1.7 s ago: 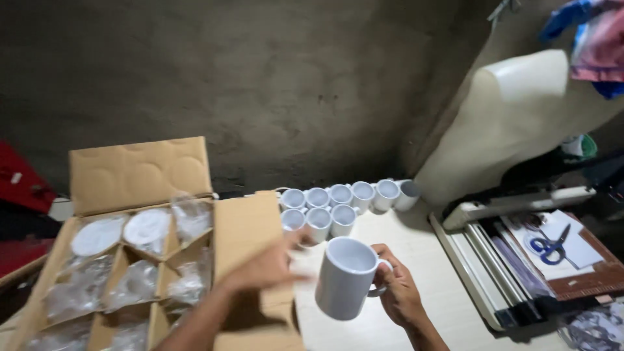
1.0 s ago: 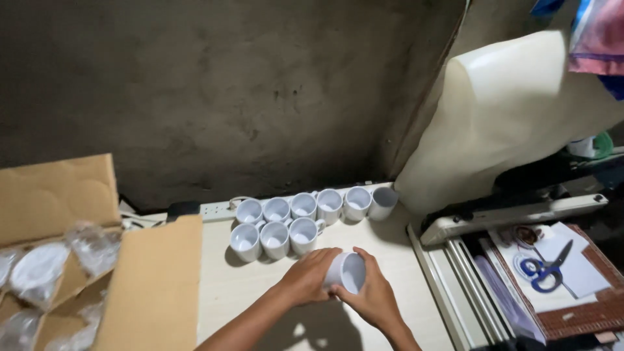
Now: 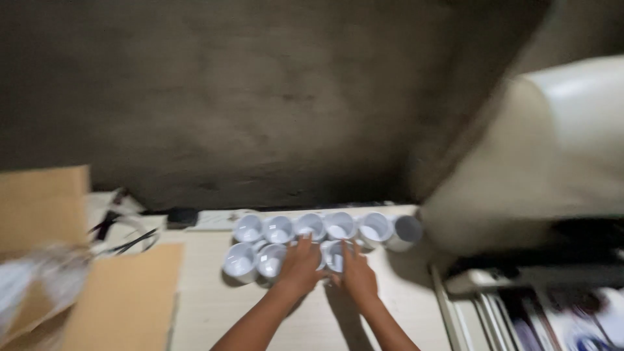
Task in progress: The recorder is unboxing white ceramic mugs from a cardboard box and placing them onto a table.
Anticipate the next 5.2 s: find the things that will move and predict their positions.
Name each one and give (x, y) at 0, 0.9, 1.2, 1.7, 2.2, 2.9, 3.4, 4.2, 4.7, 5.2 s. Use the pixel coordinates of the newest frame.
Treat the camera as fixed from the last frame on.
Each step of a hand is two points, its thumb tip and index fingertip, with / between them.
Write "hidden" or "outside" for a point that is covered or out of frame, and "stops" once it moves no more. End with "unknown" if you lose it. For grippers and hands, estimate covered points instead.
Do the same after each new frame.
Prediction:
white ceramic mug: (14, 285) (14, 285) (3, 287) outside outside outside outside outside (19, 265) outside
clear plastic mug wrapper: (15, 289) (15, 289) (2, 290) outside outside outside outside outside outside (51, 273)
left hand: (327, 273)/(318, 247) outside outside outside outside outside outside outside outside (58, 274)/(67, 269)
right hand: (333, 278)/(344, 239) outside (14, 314)/outside outside outside outside outside outside (30, 296)/(58, 257) outside/(110, 345)

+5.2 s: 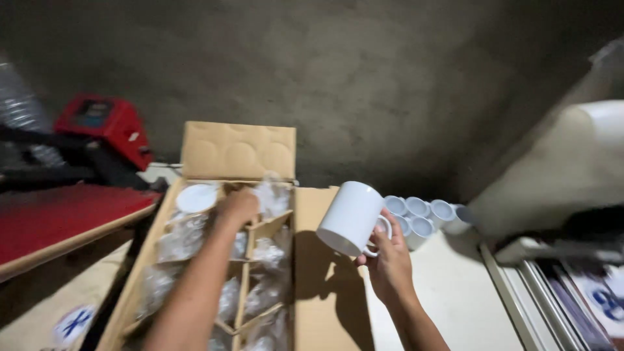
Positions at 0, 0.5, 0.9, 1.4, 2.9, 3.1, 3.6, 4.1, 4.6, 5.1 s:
white ceramic mug: (350, 218) (399, 251) (472, 277) (458, 246) (441, 232) stops
white ceramic mug: (196, 199) (196, 199) (196, 199) (196, 199) (196, 199) (196, 199) (196, 199) (196, 199) (208, 196) (207, 191)
clear plastic mug wrapper: (244, 201) (258, 195) stops
clear plastic mug wrapper: (195, 203) (195, 203) (195, 203) (195, 203) (195, 203) (195, 203) (195, 203) (195, 203) (207, 197) (205, 192)
left hand: (251, 201)/(249, 201) (421, 252)/(402, 210) (476, 295)/(484, 249) (436, 257)/(437, 234) (435, 216)/(431, 208) (430, 199)/(426, 191) (341, 189)/(335, 187) (208, 221)/(204, 218) (211, 220)/(206, 215) (205, 213)/(201, 214)
right hand: (380, 226)/(380, 208) (438, 249)/(431, 231) (477, 283)/(490, 247) (456, 251)/(471, 229) (460, 225)/(465, 218) (461, 232)/(465, 235) unknown

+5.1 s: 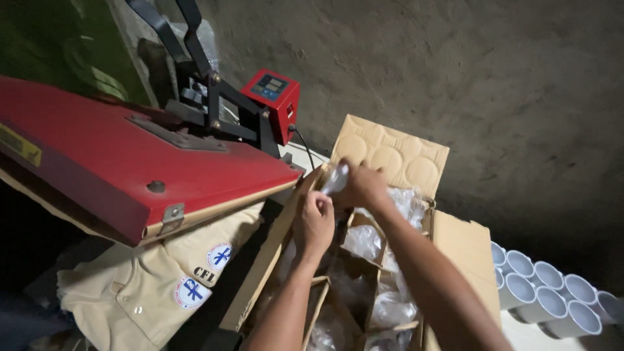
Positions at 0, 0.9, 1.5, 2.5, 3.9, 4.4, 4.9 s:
white ceramic mug: (337, 180) (367, 214) (377, 238) (379, 241) (482, 276) outside outside
clear plastic mug wrapper: (335, 180) (379, 214) (385, 240) (383, 241) (328, 194) (340, 189) (340, 189)
left hand: (328, 201)/(324, 200) (335, 196)/(370, 194) (357, 207)/(385, 212) (355, 211)/(365, 208) (354, 191)/(338, 190) outside/(586, 322) outside
right hand: (334, 202)/(344, 167) (395, 248)/(396, 243) (412, 210)/(403, 214) (398, 227)/(399, 228) (525, 297)/(505, 270) outside outside

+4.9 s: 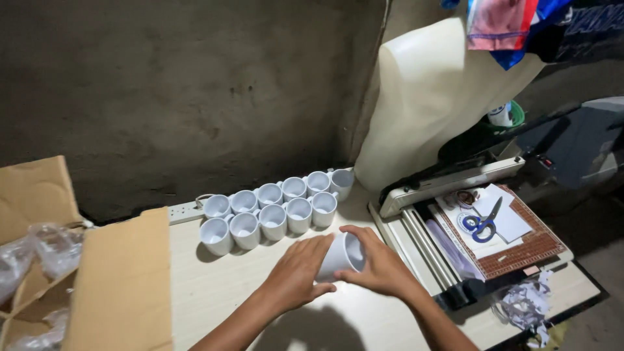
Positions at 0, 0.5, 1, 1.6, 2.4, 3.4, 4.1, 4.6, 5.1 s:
white ceramic mug: (340, 257) (355, 206) (354, 205) (350, 208) stops
cardboard divider tray: (34, 297) (34, 297) (34, 297) (34, 297) outside (8, 345) (57, 330) (245, 287) (440, 242)
left hand: (330, 292)/(333, 237) (307, 268)/(300, 243) (287, 252)/(280, 235) outside outside outside outside unknown
right hand: (338, 274)/(345, 225) (360, 219)/(351, 190) (359, 218)/(347, 192) (213, 294)/(206, 278) outside outside outside unknown

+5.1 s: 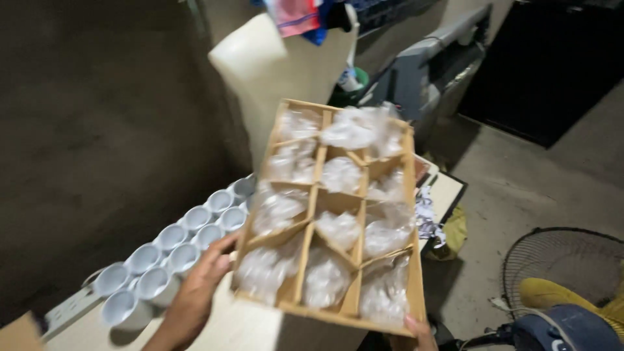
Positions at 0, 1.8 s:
left hand: (226, 261)/(238, 236) outside

